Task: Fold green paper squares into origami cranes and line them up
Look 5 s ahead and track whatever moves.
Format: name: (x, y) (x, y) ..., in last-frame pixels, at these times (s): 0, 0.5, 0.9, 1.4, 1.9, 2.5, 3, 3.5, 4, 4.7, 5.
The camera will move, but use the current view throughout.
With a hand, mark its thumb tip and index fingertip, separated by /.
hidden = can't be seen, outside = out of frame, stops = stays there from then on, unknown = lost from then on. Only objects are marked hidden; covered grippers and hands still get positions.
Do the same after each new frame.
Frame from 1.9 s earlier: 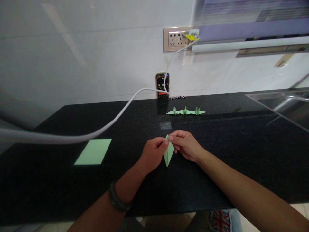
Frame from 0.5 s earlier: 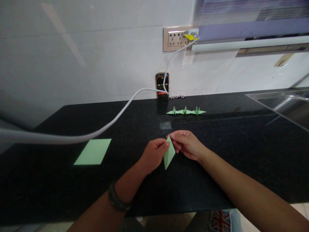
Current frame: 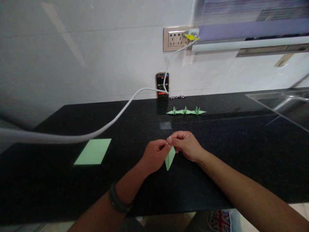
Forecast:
partly folded green paper crane: (170, 155) (169, 153) (171, 144) (169, 142) (170, 141) (165, 138) (167, 136) (168, 136) (167, 136) (171, 133) (168, 137)
left hand: (172, 145)/(175, 152) (171, 143)/(173, 151) (175, 149)/(170, 135) (173, 144)/(172, 144) (173, 144)/(173, 147) (165, 137)/(166, 141) (168, 139)/(170, 142) (172, 144)/(172, 146) (172, 145)/(171, 147) (176, 149)/(173, 137) (172, 144)/(171, 149)
right hand: (168, 140)/(169, 143) (169, 140)/(170, 143) (172, 133)/(174, 137) (167, 144)/(167, 140) (168, 139)/(166, 141) (167, 140)/(168, 141) (169, 137)/(172, 141) (170, 138)/(173, 142) (170, 138)/(173, 142) (174, 134)/(177, 138) (169, 139)/(169, 139)

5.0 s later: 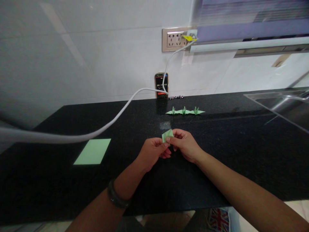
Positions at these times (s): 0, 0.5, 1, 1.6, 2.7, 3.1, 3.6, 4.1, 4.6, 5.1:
left hand: (171, 143)/(170, 148) (172, 143)/(171, 148) (173, 145)/(173, 150) (166, 142)/(170, 140) (170, 142)/(171, 138) (167, 141)/(170, 138) (166, 139)/(170, 137) (165, 138)/(167, 133) (165, 136)/(167, 133) (162, 135)/(168, 134)
right hand: (167, 139)/(168, 139) (168, 139)/(168, 132) (169, 135)/(167, 138) (174, 127)/(169, 136) (168, 142)/(168, 127) (169, 142)/(167, 126) (173, 133)/(168, 131) (172, 134)/(170, 135) (172, 133)/(171, 134) (175, 133)/(170, 126)

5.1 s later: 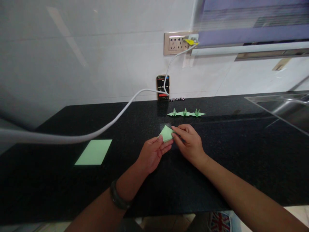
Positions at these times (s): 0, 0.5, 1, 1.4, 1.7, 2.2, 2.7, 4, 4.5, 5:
left hand: (163, 137)/(169, 136) (163, 136)/(168, 135) (164, 137)/(169, 136) (166, 138)/(171, 137) (165, 138)/(170, 137) (170, 141)/(171, 137) (170, 143)/(170, 139) (168, 141)/(169, 147) (166, 140)/(168, 140) (160, 134)/(168, 140)
right hand: (176, 135)/(171, 128) (175, 137)/(169, 130) (175, 136)/(170, 132) (175, 136)/(171, 133) (175, 136)/(170, 133) (173, 136)/(170, 134) (171, 140)/(169, 138) (171, 139)/(168, 139) (170, 144)/(163, 141) (172, 143)/(165, 138)

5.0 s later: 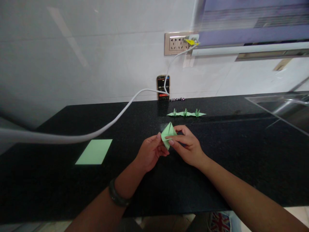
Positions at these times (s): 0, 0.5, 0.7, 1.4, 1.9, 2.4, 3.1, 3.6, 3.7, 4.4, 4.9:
partly folded green paper crane: (168, 136) (168, 136) (168, 136) (167, 138) (167, 138) (166, 139) (172, 143) (174, 147) (174, 148) (166, 138) (168, 141)
left hand: (161, 134)/(168, 140) (161, 135)/(169, 141) (162, 135)/(169, 141) (163, 136)/(168, 142) (163, 136)/(168, 142) (163, 136)/(168, 142) (169, 140)/(171, 141) (173, 146)/(172, 147) (173, 148)/(172, 146) (166, 140)/(165, 135) (171, 142)/(167, 131)
right hand: (172, 143)/(165, 138) (169, 156)/(164, 138) (169, 147)/(163, 141) (172, 142)/(166, 141) (169, 148)/(164, 145) (170, 145)/(170, 143) (170, 139)/(170, 139) (169, 143)/(170, 138) (169, 142)/(169, 139) (172, 137)/(170, 136) (173, 136)/(169, 136)

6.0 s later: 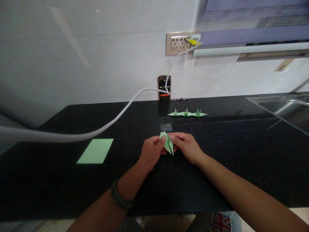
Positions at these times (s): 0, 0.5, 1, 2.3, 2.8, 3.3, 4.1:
left hand: (167, 138)/(170, 140) (167, 137)/(171, 141) (166, 137)/(167, 137) (164, 138)/(166, 137) (167, 139)/(167, 139) (162, 136)/(163, 136) (171, 143)/(162, 132)
right hand: (170, 137)/(166, 138) (170, 138)/(166, 138) (170, 139)/(166, 139) (167, 143)/(164, 144) (168, 143)/(167, 146) (168, 144)/(164, 141) (171, 137)/(170, 139)

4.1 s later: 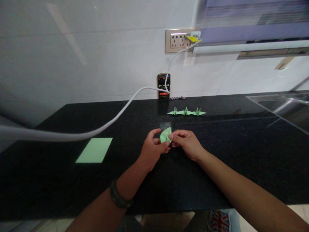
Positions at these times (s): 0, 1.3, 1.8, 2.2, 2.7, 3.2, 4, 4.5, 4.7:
partly folded green paper crane: (166, 136) (165, 138) (164, 140) (163, 142) (167, 146) (168, 145) (170, 149) (169, 151) (169, 151)
left hand: (171, 141)/(162, 131) (170, 141)/(163, 132) (170, 140)/(164, 133) (169, 141)/(165, 135) (166, 138)/(168, 138) (166, 136)/(165, 138) (167, 138)/(167, 139) (162, 139)/(166, 142) (161, 137)/(166, 140)
right hand: (170, 136)/(170, 138) (169, 138)/(169, 141) (168, 140)/(167, 140) (167, 140)/(168, 143) (168, 142)/(169, 144) (169, 138)/(167, 140) (169, 138)/(167, 141) (168, 141)/(167, 146) (168, 141)/(167, 147)

